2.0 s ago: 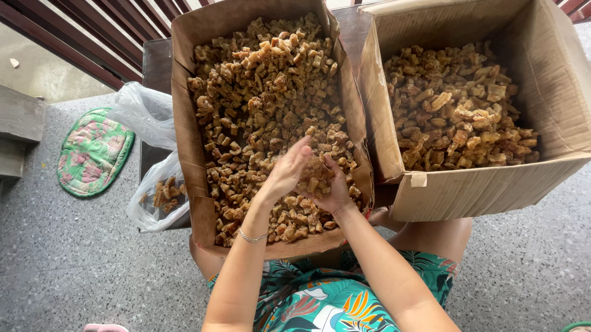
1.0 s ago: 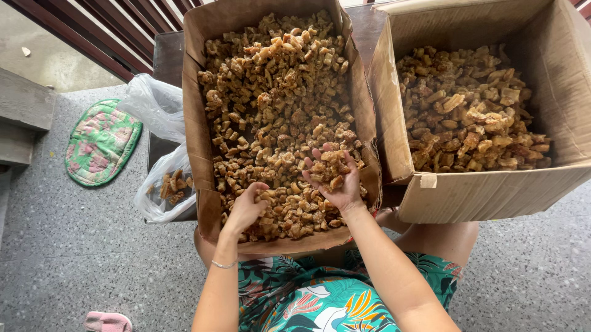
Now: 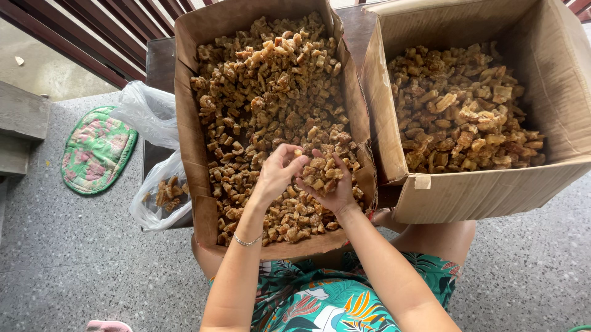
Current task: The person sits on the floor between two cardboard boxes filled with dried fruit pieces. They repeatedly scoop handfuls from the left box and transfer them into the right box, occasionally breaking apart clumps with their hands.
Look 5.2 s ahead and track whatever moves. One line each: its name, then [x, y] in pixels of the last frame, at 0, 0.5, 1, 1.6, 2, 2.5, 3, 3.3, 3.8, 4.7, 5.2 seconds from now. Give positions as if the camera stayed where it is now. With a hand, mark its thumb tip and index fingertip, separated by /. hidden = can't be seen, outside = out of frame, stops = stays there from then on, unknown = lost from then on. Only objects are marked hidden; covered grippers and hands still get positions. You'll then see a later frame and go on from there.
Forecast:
handful of golden-brown dried pieces: [320, 172] [324, 172] [465, 112] hidden hidden hidden hidden hidden hidden hidden hidden
handful of golden-brown dried pieces: hidden hidden hidden hidden hidden hidden [311, 178] [310, 176] [313, 177] [318, 178] [324, 174]
left hand: [304, 158]/[303, 150] [286, 164]/[285, 142] [265, 176]/[275, 174] [266, 178]/[273, 177] [300, 230]/[277, 206] [284, 187]/[283, 184] [298, 151]/[303, 142] [287, 151]/[295, 140] [278, 229]/[269, 206] [309, 157]/[318, 155] [296, 181]/[295, 166]
right hand: [335, 153]/[314, 150] [338, 154]/[320, 150] [502, 89]/[473, 85] [499, 101]/[494, 99] [325, 147]/[323, 149] [328, 157]/[322, 156] [326, 154]/[300, 157] [327, 153]/[301, 155] [333, 154]/[308, 153] [336, 153]/[307, 156] [337, 153]/[324, 151]

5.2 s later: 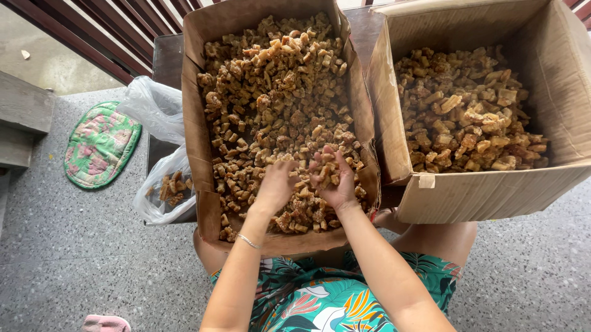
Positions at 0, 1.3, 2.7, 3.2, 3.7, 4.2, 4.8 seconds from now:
handful of golden-brown dried pieces: [327, 172] [321, 172] [320, 174] [319, 175] [334, 163] [450, 66] hidden
left hand: [299, 179]/[298, 164] [295, 174]/[300, 154] [307, 173]/[321, 151] [308, 156]/[311, 132] [267, 177]/[265, 167] [266, 178]/[264, 167] [290, 234]/[269, 206]
right hand: [340, 151]/[327, 150] [338, 152]/[322, 152] [334, 153]/[313, 151] [327, 157]/[314, 151] [346, 142]/[332, 141] [496, 25]/[468, 29] [349, 127]/[343, 130]

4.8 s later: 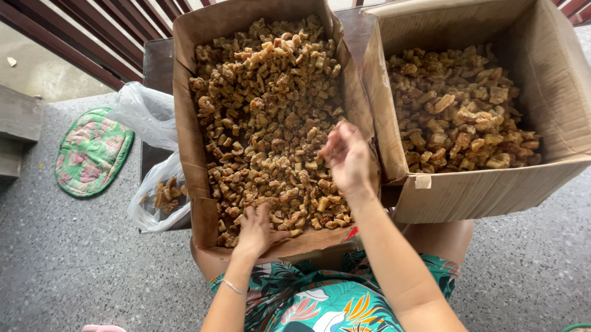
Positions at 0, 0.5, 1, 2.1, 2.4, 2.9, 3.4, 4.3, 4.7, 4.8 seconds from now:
handful of golden-brown dried pieces: hidden hidden [316, 172] [335, 170] [331, 169] [326, 172] [339, 170] [332, 168] [317, 176] [319, 176]
left hand: [287, 235]/[265, 208] [281, 184]/[279, 179] [295, 153]/[293, 148] [284, 176]/[290, 174] [288, 178]/[289, 175] [156, 198]/[151, 198] [218, 166]/[218, 160] [289, 183]/[291, 182] [298, 164]/[300, 153] [283, 175]/[280, 162]
right hand: [343, 127]/[336, 129] [332, 154]/[325, 156] [330, 153]/[309, 154] [342, 153]/[334, 153] [341, 152]/[329, 150] [336, 153]/[323, 153] [347, 153]/[336, 152] [345, 151]/[331, 150] [333, 155]/[311, 157] [335, 153]/[314, 157]

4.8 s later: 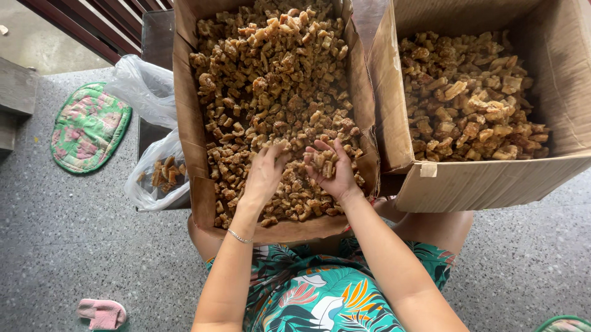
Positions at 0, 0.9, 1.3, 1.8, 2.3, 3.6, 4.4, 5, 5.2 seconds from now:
handful of golden-brown dried pieces: [322, 162] [322, 165] [322, 164] [325, 161] [326, 164] [526, 32] hidden hidden hidden
left hand: [286, 159]/[284, 146] [314, 152]/[316, 147] [282, 138]/[282, 130] [258, 172]/[241, 159] [254, 168]/[255, 165] [259, 152]/[259, 149] [265, 212]/[239, 178] [280, 192]/[272, 180] [265, 180]/[268, 177]
right hand: [340, 140]/[318, 142] [335, 140]/[307, 145] [332, 141]/[314, 142] [332, 143]/[321, 143] [335, 143]/[322, 140] outside [316, 127]/[327, 104] [312, 141]/[301, 136] [320, 141]/[304, 136]

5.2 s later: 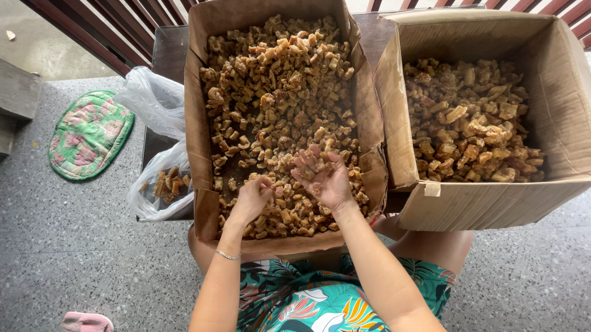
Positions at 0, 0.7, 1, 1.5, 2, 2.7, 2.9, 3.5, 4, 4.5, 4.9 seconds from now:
handful of golden-brown dried pieces: [319, 172] [313, 179] [315, 178] [317, 184] [312, 185] [314, 179] [316, 179] [471, 100] hidden hidden hidden
handful of golden-brown dried pieces: hidden hidden hidden hidden hidden hidden hidden hidden hidden [286, 184] [310, 176]
left hand: [271, 188]/[273, 186] [300, 161]/[305, 150] [271, 163]/[270, 151] [267, 193]/[263, 181] [303, 175]/[308, 162] [251, 194]/[246, 171] [244, 209]/[238, 192] [249, 206]/[244, 191] [255, 215]/[235, 194] [285, 193]/[282, 179] [300, 175]/[313, 160]
right hand: [328, 152]/[312, 146] [323, 159]/[303, 157] [325, 159]/[308, 158] [324, 160]/[315, 172] [315, 161]/[299, 164] [323, 159]/[308, 157] [324, 159]/[311, 160] [500, 74]/[467, 75] [401, 115]/[395, 106] [313, 165]/[306, 163] [326, 156]/[306, 158]

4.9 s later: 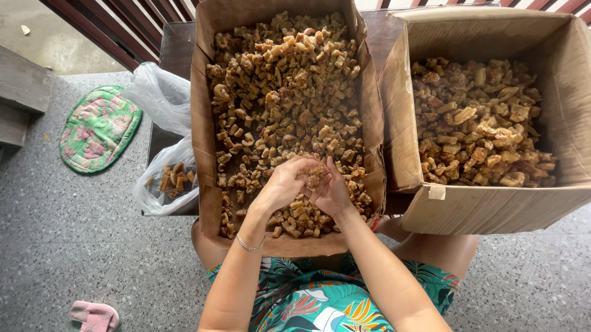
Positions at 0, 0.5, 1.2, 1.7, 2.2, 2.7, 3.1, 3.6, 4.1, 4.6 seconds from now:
handful of golden-brown dried pieces: [315, 177] [310, 175] [312, 188] [314, 187] [314, 186] [320, 181] [322, 183] [329, 180] [323, 181] [319, 181]
small golden dried piece: hidden hidden [304, 174] [293, 173] [271, 178] [251, 177] hidden hidden hidden hidden
left hand: [305, 176]/[319, 161] [301, 168]/[305, 159] [300, 174]/[302, 169] [285, 166]/[291, 164] [260, 172]/[272, 168] [252, 189]/[249, 175] [162, 179]/[143, 167] [302, 212]/[291, 178] [306, 198]/[307, 170] [286, 168]/[287, 153]
right hand: [332, 158]/[312, 158] [327, 158]/[302, 163] [311, 173]/[308, 176] [319, 167]/[311, 166] [307, 183]/[308, 169] [329, 162]/[316, 164] [331, 163]/[319, 165] [344, 159]/[326, 154] [340, 159]/[315, 158] [334, 162]/[316, 162]

